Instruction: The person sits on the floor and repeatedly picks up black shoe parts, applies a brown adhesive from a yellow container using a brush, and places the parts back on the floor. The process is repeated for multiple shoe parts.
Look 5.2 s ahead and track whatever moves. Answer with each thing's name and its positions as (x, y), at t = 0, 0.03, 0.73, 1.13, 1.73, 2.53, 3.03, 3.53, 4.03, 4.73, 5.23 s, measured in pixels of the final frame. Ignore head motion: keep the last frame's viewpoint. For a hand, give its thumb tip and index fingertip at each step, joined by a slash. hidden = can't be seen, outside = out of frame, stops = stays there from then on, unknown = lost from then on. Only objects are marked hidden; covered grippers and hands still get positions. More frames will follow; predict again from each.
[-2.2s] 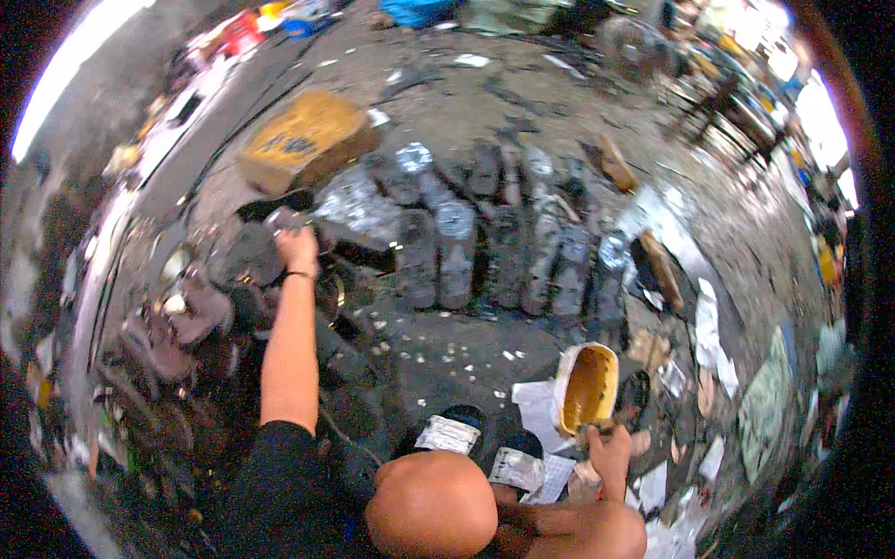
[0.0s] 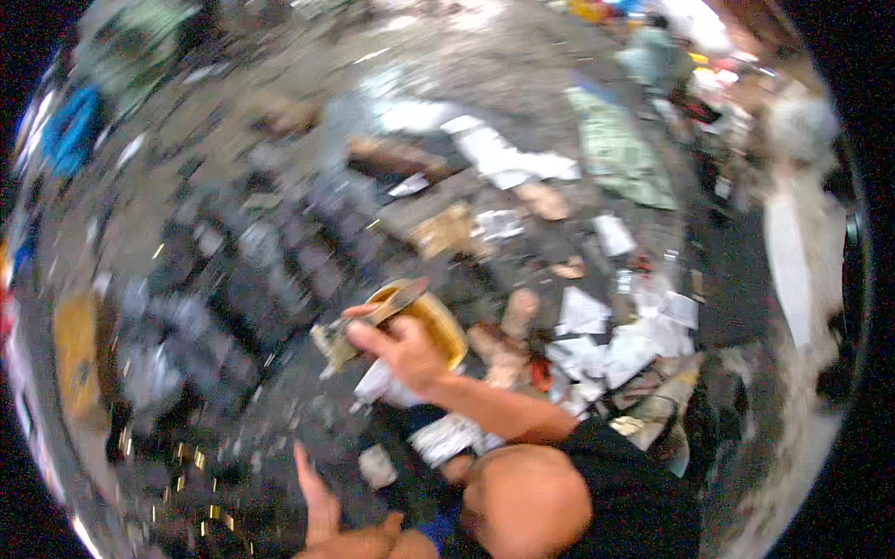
wooden-handled glue brush: (369, 320) (382, 310) (337, 382) (332, 354) (331, 373) (438, 320) (472, 303) (486, 332) (439, 352) (336, 330) (355, 340)
black sandal: (336, 440) (342, 441) (293, 346) (288, 352) (270, 356) (217, 204) stops
black sandal with gold strap: hidden hidden hidden hidden hidden hidden (179, 440) (296, 417) (356, 410) (348, 407) (335, 425)
left hand: (291, 392)/(313, 381) (290, 396)/(314, 381) (282, 372)/(292, 369) (251, 369)/(294, 358) (226, 376)/(274, 359) (190, 274)/(193, 275) (147, 431)/(142, 425) (303, 491)/(289, 471) (379, 423)/(354, 394) (282, 389)/(315, 369) (296, 405)/(325, 393)
right hand: (352, 340)/(344, 335) (361, 324)/(354, 319) (328, 407)/(331, 396) (315, 377)/(315, 360) (312, 392)/(315, 376) (424, 326)/(421, 320) (459, 318)/(468, 307) (478, 348)/(489, 340) (424, 369)/(421, 353) (313, 351)/(316, 340) (350, 336)/(342, 335)

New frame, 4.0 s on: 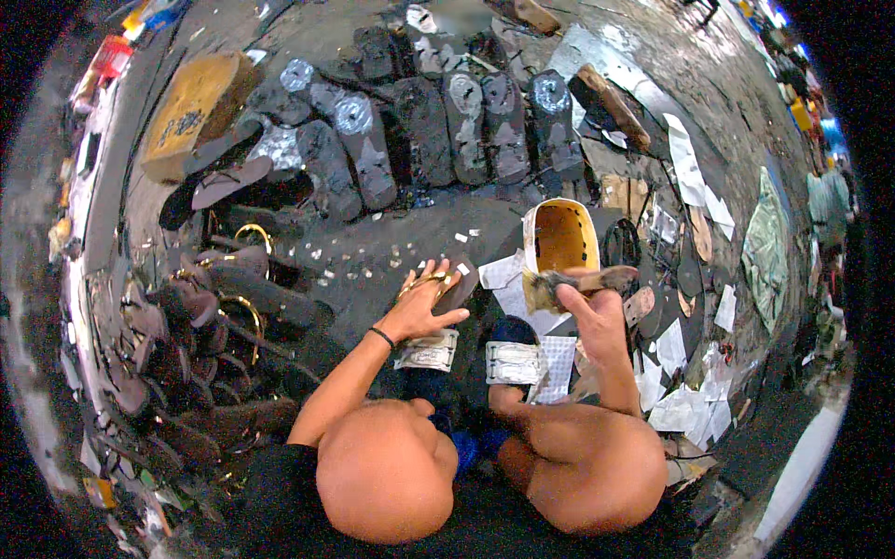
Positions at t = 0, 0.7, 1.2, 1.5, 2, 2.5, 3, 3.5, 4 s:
wooden-handled glue brush: (580, 282) (531, 197) (535, 218) (508, 224) (507, 214) (552, 206) (600, 246) (611, 272) (584, 250)
black sandal with gold strap: (441, 291) (454, 277) (431, 286) (422, 242) (443, 193) (415, 178) (498, 60) (482, 37) (482, 37)
black sandal with brown top: (231, 182) (231, 182) (231, 182) (231, 182) (231, 182) (231, 182) (231, 182) (231, 182) (269, 205)
left hand: (465, 314)/(457, 273) (416, 222)/(457, 225) (415, 246)/(447, 253) (382, 235)/(435, 239) (400, 178)/(454, 184) (379, 179)/(430, 179) (472, 58)/(497, 60) (284, 182)/(273, 149) (261, 247)/(244, 200)
right hand: (560, 288)/(562, 274) (498, 201)/(506, 193) (536, 212)/(523, 207) (492, 230)/(484, 229) (483, 219)/(486, 211) (530, 205)/(534, 203) (586, 243)/(583, 238) (604, 270)/(606, 266) (577, 255)/(590, 248)

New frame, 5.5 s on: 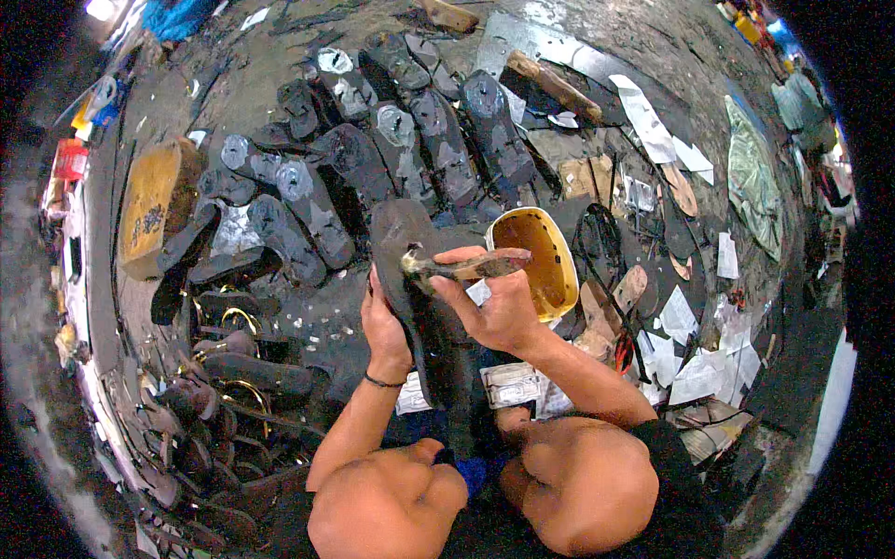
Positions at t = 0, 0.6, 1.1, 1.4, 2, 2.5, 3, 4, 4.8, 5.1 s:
wooden-handled glue brush: (466, 266) (476, 238) (420, 271) (430, 277) (473, 267) (541, 250) (579, 307) (529, 279) (470, 229) (491, 239)
black sandal with brown top: (420, 300) (398, 348) (358, 236) (353, 235) (280, 163) (263, 146) stops
black sandal with gold strap: (232, 266) (232, 266) (232, 266) (232, 266) (232, 266) (224, 282) (406, 347) (417, 318) (421, 318) (404, 362)
left hand: (375, 270)/(403, 257) (368, 362)/(422, 360) (328, 256)/(386, 249) (320, 251)/(379, 238) (249, 177)/(278, 151) (211, 261)/(203, 251) (371, 390)/(344, 378) (437, 311)/(432, 283) (368, 280)/(398, 266) (366, 325)/(422, 327)
right hand: (445, 268)/(448, 261) (478, 232)/(465, 230) (393, 290)/(398, 280) (405, 298)/(411, 277) (453, 281)/(454, 271) (530, 256)/(548, 246) (567, 330)/(581, 292) (511, 291)/(514, 274) (432, 253)/(442, 239) (492, 232)/(477, 230)

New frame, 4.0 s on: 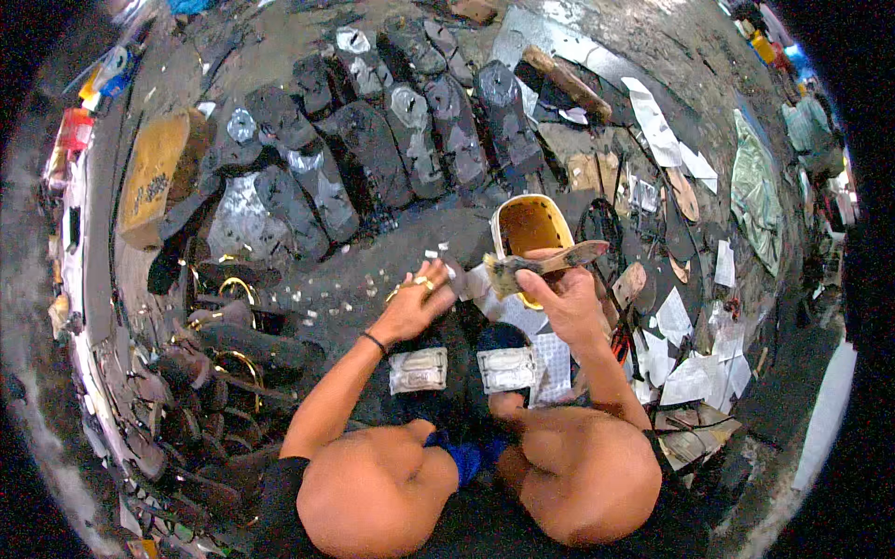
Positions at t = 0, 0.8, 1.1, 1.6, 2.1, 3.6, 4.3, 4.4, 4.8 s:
wooden-handled glue brush: (543, 264) (493, 206) (511, 219) (497, 215) (488, 228) hidden hidden hidden hidden
black sandal with gold strap: (427, 296) (433, 293) (412, 337) (380, 219) (380, 210) (260, 223) stops
black sandal with gold strap: (189, 207) (189, 207) (189, 207) (189, 207) (189, 207) (196, 208) (171, 246) (183, 231) (170, 225)
left hand: (447, 290)/(443, 264) (384, 252)/(414, 241) (377, 297)/(432, 305) (343, 215)/(395, 205) (322, 213)/(386, 206) (204, 212)/(213, 226) (183, 249)/(185, 263) (198, 234)/(195, 256) (200, 236)/(165, 239)
right hand: (525, 274)/(528, 258) (454, 226)/(465, 214) (513, 212)/(498, 210) (466, 227)/(475, 219) (464, 237)/(471, 226) (641, 256)/(646, 248) (634, 246)/(639, 239) (647, 253)/(652, 246) (655, 261)/(661, 257)

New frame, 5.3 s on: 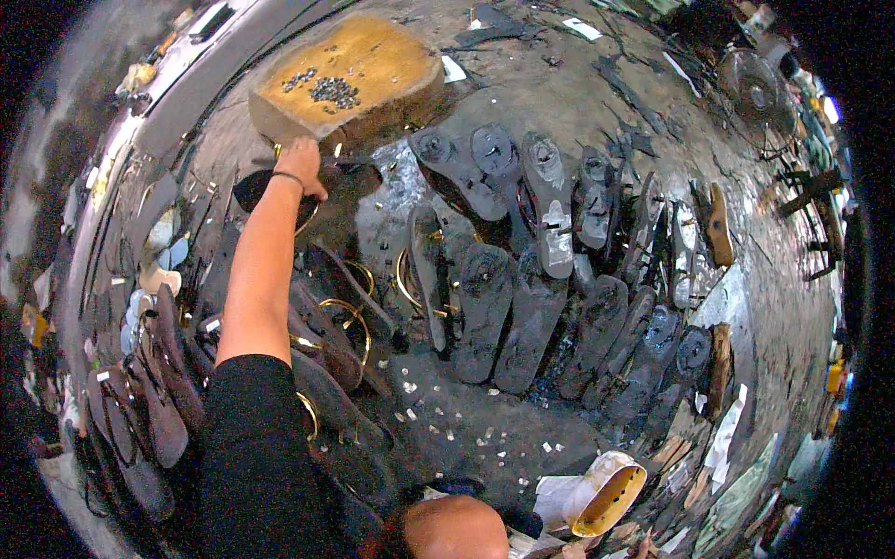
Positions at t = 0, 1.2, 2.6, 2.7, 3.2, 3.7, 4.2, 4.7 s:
wooden-handled glue brush: hidden (643, 532) (629, 525) (639, 522) (613, 516) (609, 522) (608, 507) (608, 513)
black sandal with gold strap: (310, 162) (462, 519) (534, 475) (538, 487) (550, 538) (502, 541) (598, 498) (594, 497)
left hand: (318, 195)/(312, 141) (406, 504)/(489, 487) (511, 480)/(530, 454) (536, 467)/(554, 445) (550, 472)/(571, 470) (504, 476)/(527, 483) (566, 459)/(588, 463) (560, 460)/(586, 458)
right hand: (646, 525)/(649, 525) (635, 530)/(639, 523) (623, 533)/(624, 520) (631, 528)/(633, 515) (596, 518)/(610, 510) (622, 521)/(613, 507) (596, 510)/(602, 498) (591, 520)/(594, 507)

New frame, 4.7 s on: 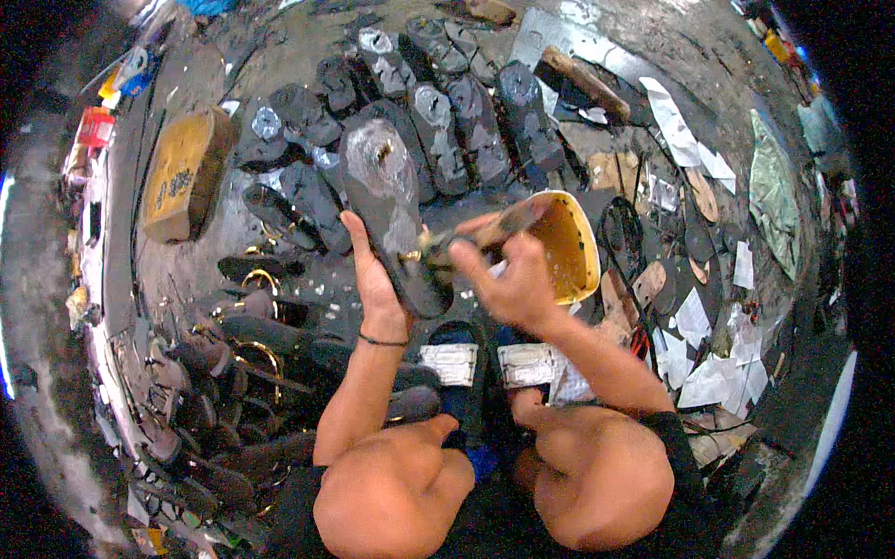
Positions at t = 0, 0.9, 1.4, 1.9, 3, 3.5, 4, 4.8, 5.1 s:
wooden-handled glue brush: (484, 233) (516, 271) (591, 225) (597, 284) (490, 213) (485, 242) (514, 242) (491, 222) (483, 219)
black sandal with gold strap: (393, 217) (225, 193) (219, 200) stops
black sandal: (392, 372) (392, 372) (374, 365) (401, 308) (447, 305) (425, 324) (414, 232) (409, 216) (402, 216)
left hand: (337, 216)/(399, 207) (207, 228)/(225, 211) (366, 384)/(375, 359) (400, 358)/(400, 323) (409, 262)/(437, 250) (392, 258)/(426, 259) (368, 233)/(429, 229) (359, 227)/(411, 220) (352, 225)/(413, 217)
right hand: (461, 250)/(465, 240) (502, 277)/(503, 269) (582, 241)/(592, 234) (587, 305)/(603, 286) (464, 238)/(472, 221) (488, 234)/(480, 225) (480, 261)/(483, 251) (457, 242)/(463, 231) (444, 246)/(451, 235)

